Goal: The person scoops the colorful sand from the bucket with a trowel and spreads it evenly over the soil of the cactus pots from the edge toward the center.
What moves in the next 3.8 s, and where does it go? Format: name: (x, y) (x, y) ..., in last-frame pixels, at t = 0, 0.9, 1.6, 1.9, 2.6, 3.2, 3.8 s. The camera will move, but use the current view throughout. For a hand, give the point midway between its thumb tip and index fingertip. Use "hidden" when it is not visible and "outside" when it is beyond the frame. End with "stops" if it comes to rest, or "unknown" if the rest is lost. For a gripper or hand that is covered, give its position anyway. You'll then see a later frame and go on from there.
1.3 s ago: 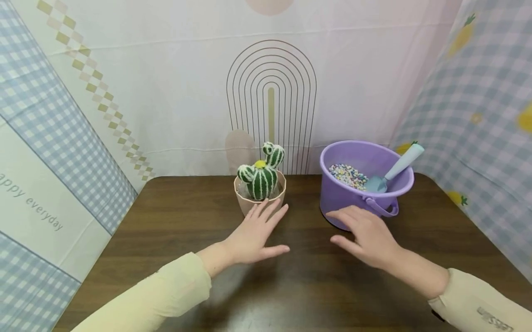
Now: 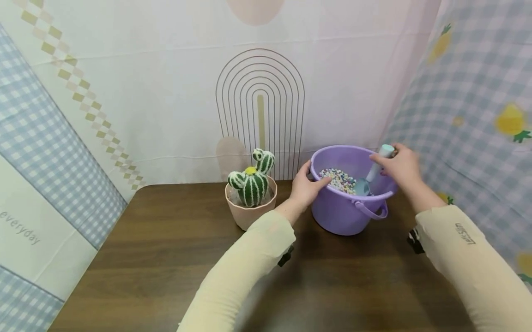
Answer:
light blue trowel: (374, 172) (369, 170) (367, 173) (362, 168) (367, 160) (381, 160) (384, 161)
right hand: (379, 155) (373, 164) (370, 164) (369, 159) (383, 150) (400, 150) (403, 152)

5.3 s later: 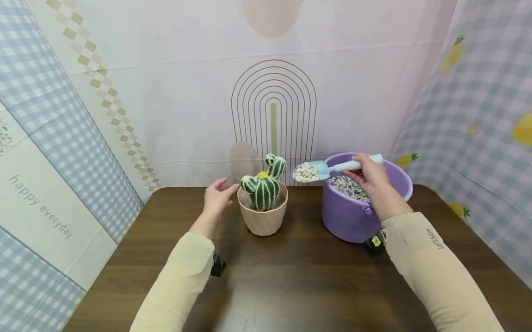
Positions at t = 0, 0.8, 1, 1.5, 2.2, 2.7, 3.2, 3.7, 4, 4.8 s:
light blue trowel: (336, 168) (319, 173) (318, 172) (317, 172) (313, 172) (311, 170) (314, 166) (343, 157) (368, 151) (384, 166)
left hand: (235, 181) (242, 191) (243, 192) (243, 192) (243, 191) (243, 191) (243, 191) (246, 192) (280, 190) (325, 178)
right hand: (356, 158) (336, 161) (335, 160) (332, 161) (327, 159) (323, 155) (327, 150) (360, 142) (386, 137) (391, 155)

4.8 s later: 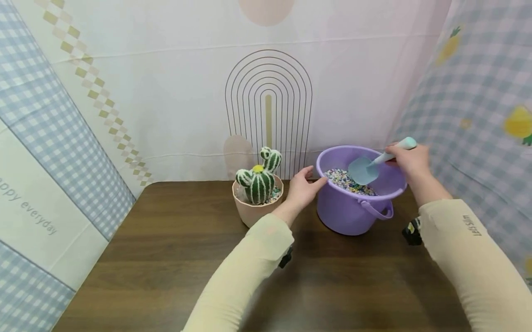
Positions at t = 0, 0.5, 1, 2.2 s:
light blue trowel: (379, 160) (367, 173) (371, 177) (369, 162)
right hand: (387, 148) (370, 165) (376, 164) (389, 151)

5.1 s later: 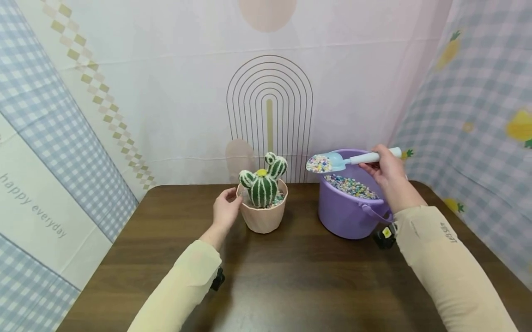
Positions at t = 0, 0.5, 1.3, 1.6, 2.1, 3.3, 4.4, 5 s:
light blue trowel: (352, 160) (350, 162) (329, 166) (319, 168) (314, 168) (312, 165) (308, 160) (309, 158)
right hand: (375, 152) (373, 154) (348, 155) (338, 155) (331, 156) (328, 151) (320, 146) (321, 144)

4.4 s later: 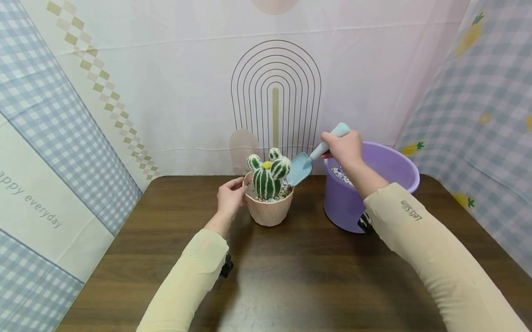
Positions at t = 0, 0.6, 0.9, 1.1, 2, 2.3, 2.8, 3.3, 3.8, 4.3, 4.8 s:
light blue trowel: (316, 153) (317, 151) (328, 149) (340, 146) (399, 147) (391, 156) (376, 173) (381, 176) (374, 173) (372, 165) (380, 159)
left hand: (248, 182) (248, 182) (247, 183) (248, 185) (330, 186) (333, 176) (334, 170) stops
right hand: (329, 139) (330, 136) (344, 132) (359, 129) (415, 130) (398, 142) (380, 163) (387, 163) (388, 156) (394, 152) (404, 148)

